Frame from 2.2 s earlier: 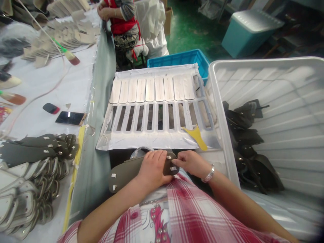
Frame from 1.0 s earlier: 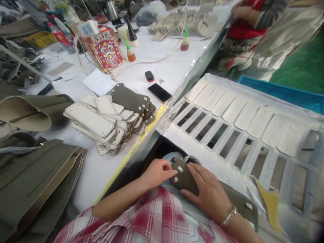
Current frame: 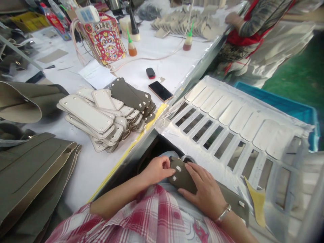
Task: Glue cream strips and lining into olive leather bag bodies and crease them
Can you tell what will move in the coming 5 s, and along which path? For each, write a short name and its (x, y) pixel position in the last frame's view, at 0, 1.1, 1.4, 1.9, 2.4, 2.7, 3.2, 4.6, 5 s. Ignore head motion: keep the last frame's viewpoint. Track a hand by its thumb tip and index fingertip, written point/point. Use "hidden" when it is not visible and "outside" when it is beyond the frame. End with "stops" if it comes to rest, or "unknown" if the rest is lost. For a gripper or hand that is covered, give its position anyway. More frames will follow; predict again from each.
left hand: (175, 171)/(169, 169) (179, 176)/(181, 166) (178, 173)/(182, 165) (179, 174)/(179, 164) (191, 203)/(202, 174) (193, 203)/(199, 175) (181, 193)/(192, 166) (174, 173)/(177, 163) (174, 172)/(177, 164)
right hand: (182, 188)/(185, 166) (174, 183)/(178, 164) (176, 184)/(179, 163) (211, 210)/(215, 181) (217, 215)/(221, 187) (207, 210)/(210, 180) (197, 197)/(201, 176) (182, 188)/(186, 168) (175, 182)/(179, 166)

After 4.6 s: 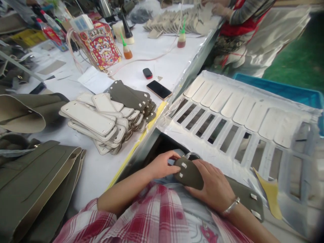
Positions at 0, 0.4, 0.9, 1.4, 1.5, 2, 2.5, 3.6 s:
olive leather base panel with studs: (217, 187) (217, 186) (222, 188) (224, 191) (228, 191) (230, 193) (226, 190) (221, 185)
left hand: (180, 169)/(183, 159) (180, 168)/(182, 159) (186, 166)/(188, 152) (248, 220)/(267, 191) (247, 218)/(267, 189) (254, 222)/(267, 198) (261, 226)/(266, 196) (186, 169)/(184, 160)
right hand: (190, 184)/(192, 163) (182, 178)/(185, 161) (229, 207)/(229, 167) (260, 230)/(260, 192) (262, 229)/(262, 194) (292, 220)/(268, 199) (276, 213)/(262, 196) (186, 183)/(188, 159)

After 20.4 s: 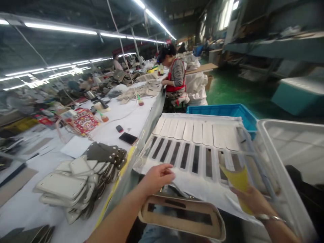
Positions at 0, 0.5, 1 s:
yellow plastic scraper: (239, 182) (140, 142) (131, 151)
white slotted tray with cream strips: (195, 148) (195, 148) (198, 142)
left hand: (175, 176)/(173, 167) (152, 144)/(152, 143) (137, 157)/(136, 154)

